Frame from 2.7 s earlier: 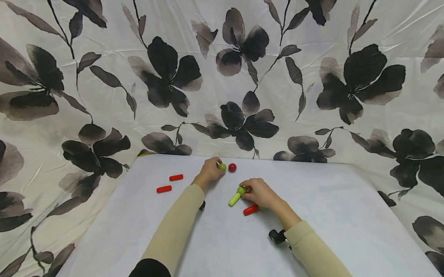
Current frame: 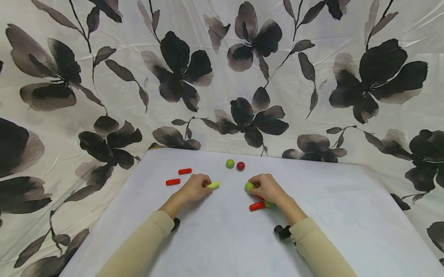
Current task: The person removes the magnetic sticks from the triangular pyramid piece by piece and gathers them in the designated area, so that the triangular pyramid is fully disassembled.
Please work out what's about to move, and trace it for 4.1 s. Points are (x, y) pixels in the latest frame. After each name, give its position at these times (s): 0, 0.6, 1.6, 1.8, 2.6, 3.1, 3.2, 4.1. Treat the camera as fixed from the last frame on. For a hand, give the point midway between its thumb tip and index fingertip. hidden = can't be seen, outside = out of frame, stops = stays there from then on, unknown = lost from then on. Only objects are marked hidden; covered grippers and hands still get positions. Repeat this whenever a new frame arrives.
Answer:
lime-yellow magnetic stick: (213, 185) (193, 178) (190, 179) stops
left hand: (207, 187) (186, 179) (182, 181) (180, 180) (203, 183) (232, 189) (235, 189) (243, 189)
right hand: (241, 186) (241, 187) (242, 188) (242, 189) (249, 191) (253, 194) stops

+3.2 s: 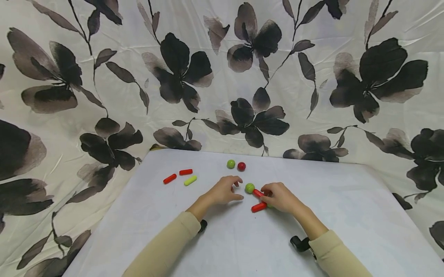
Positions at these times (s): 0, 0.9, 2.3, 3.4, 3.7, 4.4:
green magnetic ball: (250, 189) (249, 188) (243, 182) (220, 162) stops
left hand: (236, 190) (244, 189) (237, 182) (215, 162) (215, 162) (217, 169)
right hand: (254, 195) (253, 196) (256, 195) (263, 201) stops

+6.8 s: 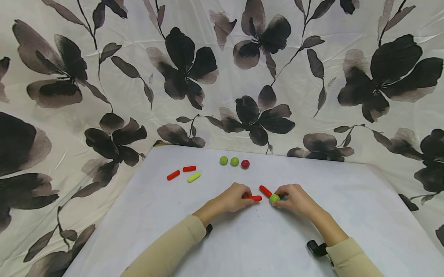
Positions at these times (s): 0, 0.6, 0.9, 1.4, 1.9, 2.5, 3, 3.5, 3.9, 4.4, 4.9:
red magnetic stick: (255, 198) (210, 186) (183, 183) (166, 187) stops
red magnetic stick: (265, 191) (265, 191) (265, 191) (265, 191) (265, 192) (265, 191) (265, 192) (264, 193) (263, 196) (262, 192) (250, 186)
left hand: (246, 200) (202, 189) (176, 186) (160, 189) (163, 181) (213, 183) (243, 188) (256, 192) (253, 196) (253, 194) (242, 188)

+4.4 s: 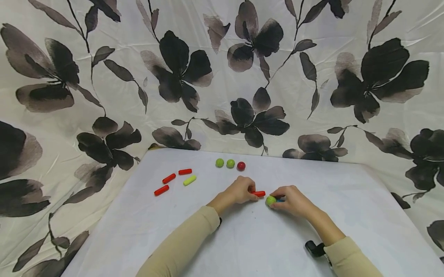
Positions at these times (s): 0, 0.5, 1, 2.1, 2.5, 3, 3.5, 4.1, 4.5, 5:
red magnetic stick: (258, 194) (245, 187) (214, 188) (183, 195) stops
blue magnetic stick: (280, 200) (280, 200) (280, 200) (282, 210) (274, 215) (273, 215) (267, 212) (262, 207) (262, 203) (261, 200)
left hand: (249, 196) (238, 190) (208, 191) (177, 197) (177, 198) (176, 198) (173, 196) (220, 200) (249, 202) (250, 201)

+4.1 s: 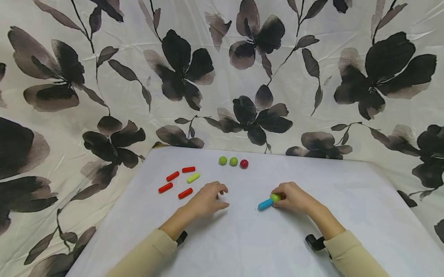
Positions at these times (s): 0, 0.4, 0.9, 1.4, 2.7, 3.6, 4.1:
blue magnetic stick: (265, 205) (264, 200) (263, 198) (259, 196) (171, 170) (157, 183) (157, 184)
green magnetic ball: (275, 198) (276, 197) (274, 196) (274, 198) (273, 198) (273, 196) (264, 170)
left hand: (223, 198) (252, 200) (253, 198) (250, 197) (165, 174) (148, 187) (149, 187)
right hand: (265, 199) (265, 199) (264, 198) (265, 198) (265, 198) (264, 196) (257, 170)

